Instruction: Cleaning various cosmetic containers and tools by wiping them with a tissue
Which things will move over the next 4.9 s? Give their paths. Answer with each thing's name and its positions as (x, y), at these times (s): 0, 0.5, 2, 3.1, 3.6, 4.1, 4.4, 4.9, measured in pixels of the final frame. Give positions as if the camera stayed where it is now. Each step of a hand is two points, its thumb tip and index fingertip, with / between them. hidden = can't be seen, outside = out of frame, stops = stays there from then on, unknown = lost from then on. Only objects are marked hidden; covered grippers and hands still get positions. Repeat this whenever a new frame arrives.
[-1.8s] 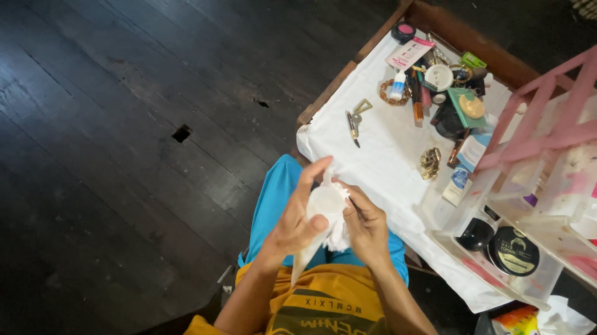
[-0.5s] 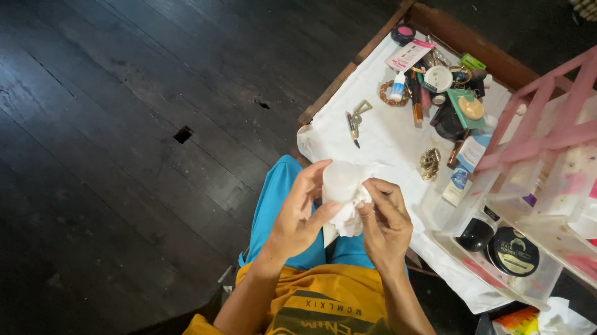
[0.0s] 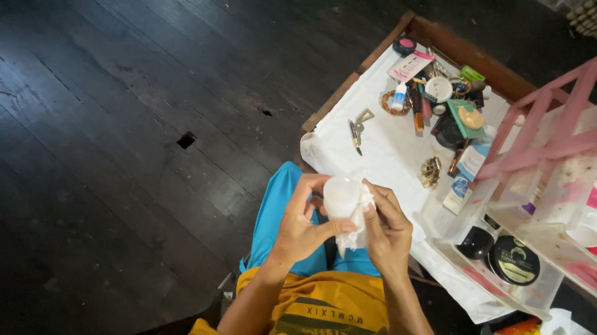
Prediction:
translucent white tube with gold logo: (341, 205) (329, 210) (318, 206) (277, 206) (270, 200) (291, 200) (278, 200) (289, 194)
crumpled white tissue: (355, 226) (345, 232) (335, 232) (306, 245) (305, 241) (318, 236) (308, 242) (313, 230)
left hand: (355, 224)/(335, 185) (328, 215)/(322, 173) (327, 210)/(305, 173) (282, 198)/(245, 168) (269, 195)/(238, 168) (297, 199)/(271, 171) (279, 190)/(253, 165) (293, 185)/(274, 164)
right hand: (366, 206)/(366, 182) (356, 217)/(355, 193) (342, 214)/(342, 190) (301, 233)/(295, 217) (307, 231)/(298, 213) (320, 223)/(312, 205) (307, 235)/(301, 217) (315, 253)/(303, 238)

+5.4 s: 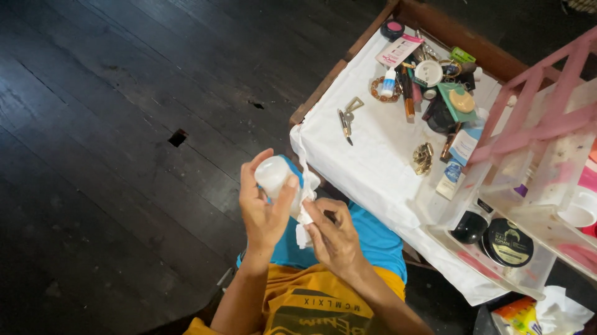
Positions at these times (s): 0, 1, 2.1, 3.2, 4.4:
translucent white tube with gold logo: (282, 184) (278, 195) (313, 175) (322, 175) (331, 177)
crumpled white tissue: (306, 209) (321, 214) (364, 168) (366, 172) (330, 175)
left hand: (291, 178)/(272, 154) (264, 175)/(254, 164) (281, 166)/(286, 162) (301, 177)/(300, 160) (318, 196)/(306, 165)
right hand: (309, 225)/(309, 203) (323, 223)/(325, 195) (359, 178)/(366, 160) (365, 179)/(360, 167) (334, 192)/(334, 173)

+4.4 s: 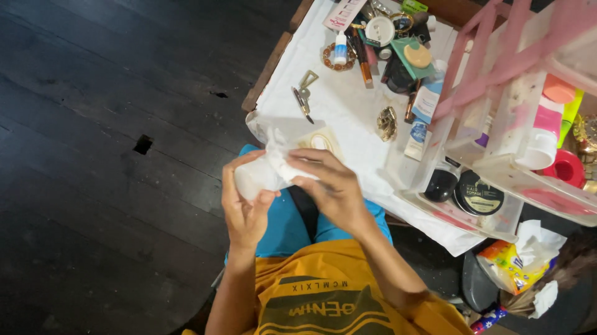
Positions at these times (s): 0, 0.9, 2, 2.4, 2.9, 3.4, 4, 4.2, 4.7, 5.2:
translucent white tube with gold logo: (285, 166) (281, 161) (272, 165) (274, 172) (275, 169) (277, 170) (273, 173) (264, 175) (266, 187) (254, 211)
crumpled white tissue: (285, 163) (326, 135) (316, 149) (289, 166) (317, 151) (301, 168) (310, 167) (316, 164) (299, 172) (294, 176)
left hand: (271, 190)/(257, 157) (243, 179)/(250, 156) (266, 183)/(246, 154) (267, 194)/(255, 165) (249, 197)/(243, 169) (251, 199)/(246, 174) (243, 208)/(240, 175) (234, 215)/(229, 177) (243, 221)/(239, 180) (256, 231)/(226, 186)
right hand: (292, 180)/(289, 160) (337, 153)/(325, 139) (327, 155)/(315, 144) (301, 186)/(291, 176) (328, 162)/(320, 151) (310, 178)/(300, 169) (317, 176)/(304, 168) (327, 166)/(315, 157) (323, 185)/(303, 176) (317, 192)/(298, 185)

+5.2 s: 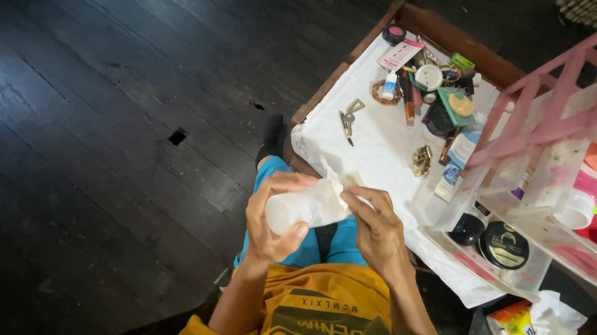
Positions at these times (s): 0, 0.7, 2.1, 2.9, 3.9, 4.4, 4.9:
translucent white tube with gold logo: (312, 204) (316, 224) (290, 198) (331, 188) (347, 167) (342, 169) (350, 171)
crumpled white tissue: (338, 186) (339, 201) (345, 196) (356, 192) (381, 177) (376, 172) (374, 175)
left hand: (311, 222)/(293, 177) (314, 235)/(304, 200) (258, 193)/(245, 169) (316, 196)/(296, 180) (283, 168)/(300, 172) (309, 173)/(312, 165) (341, 194)/(323, 160)
right hand: (356, 206)/(341, 195) (354, 212)/(339, 195) (355, 202)/(347, 186) (358, 218)/(347, 204) (358, 181)/(355, 174) (359, 177)/(368, 163) (363, 178)/(374, 167)

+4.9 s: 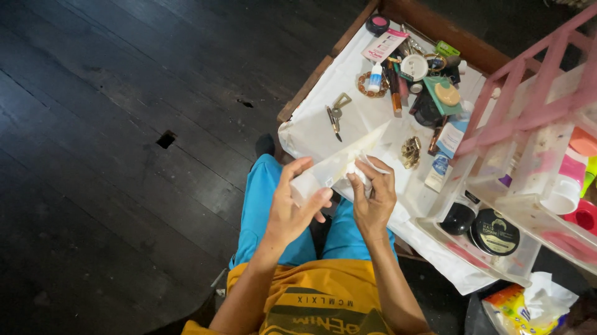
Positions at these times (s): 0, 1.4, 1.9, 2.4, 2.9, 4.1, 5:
translucent white tube with gold logo: (336, 167) (318, 201) (305, 215) (295, 229) (299, 241) (293, 237) (299, 250)
crumpled white tissue: (361, 169) (352, 184) (343, 205) (331, 229) (330, 236) (326, 235) (322, 232)
left hand: (328, 191)/(308, 157) (321, 214)/(310, 190) (309, 225)/(300, 200) (306, 227)/(300, 209) (312, 245)/(314, 222) (287, 232)/(291, 207) (297, 240)/(312, 214)
right hand: (350, 174)/(360, 161) (348, 194)/(350, 181) (335, 208)/(328, 192) (323, 225)/(313, 211) (321, 223)/(308, 213) (316, 233)/(305, 221) (310, 224)/(300, 219)

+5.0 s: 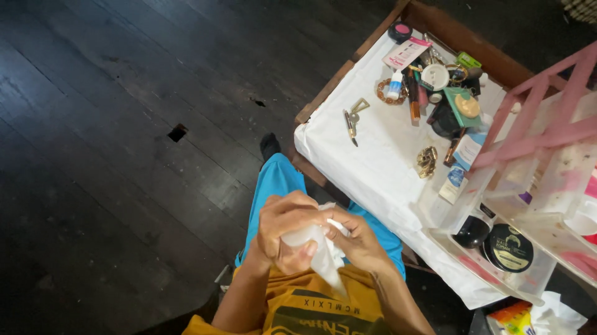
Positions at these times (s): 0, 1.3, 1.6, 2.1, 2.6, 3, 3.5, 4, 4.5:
translucent white tube with gold logo: (315, 251) (360, 253) (406, 264) (306, 235) outside outside outside outside outside
crumpled white tissue: (334, 234) (374, 259) (419, 277) (519, 326) outside outside outside outside outside
clear plastic drawer with pink bottle and red tape: (562, 203) (562, 203) (562, 203) (562, 203) (562, 203) (562, 203) (562, 203) (562, 203) (595, 230)
left hand: (314, 241)/(330, 216) (354, 238)/(341, 215) (395, 256)/(384, 225) (236, 198)/(264, 192) outside outside outside outside outside
right hand: (323, 226)/(312, 220) (350, 287)/(368, 245) (394, 294)/(419, 266) (509, 331)/(517, 309) (586, 305)/outside outside (595, 289)/outside outside outside

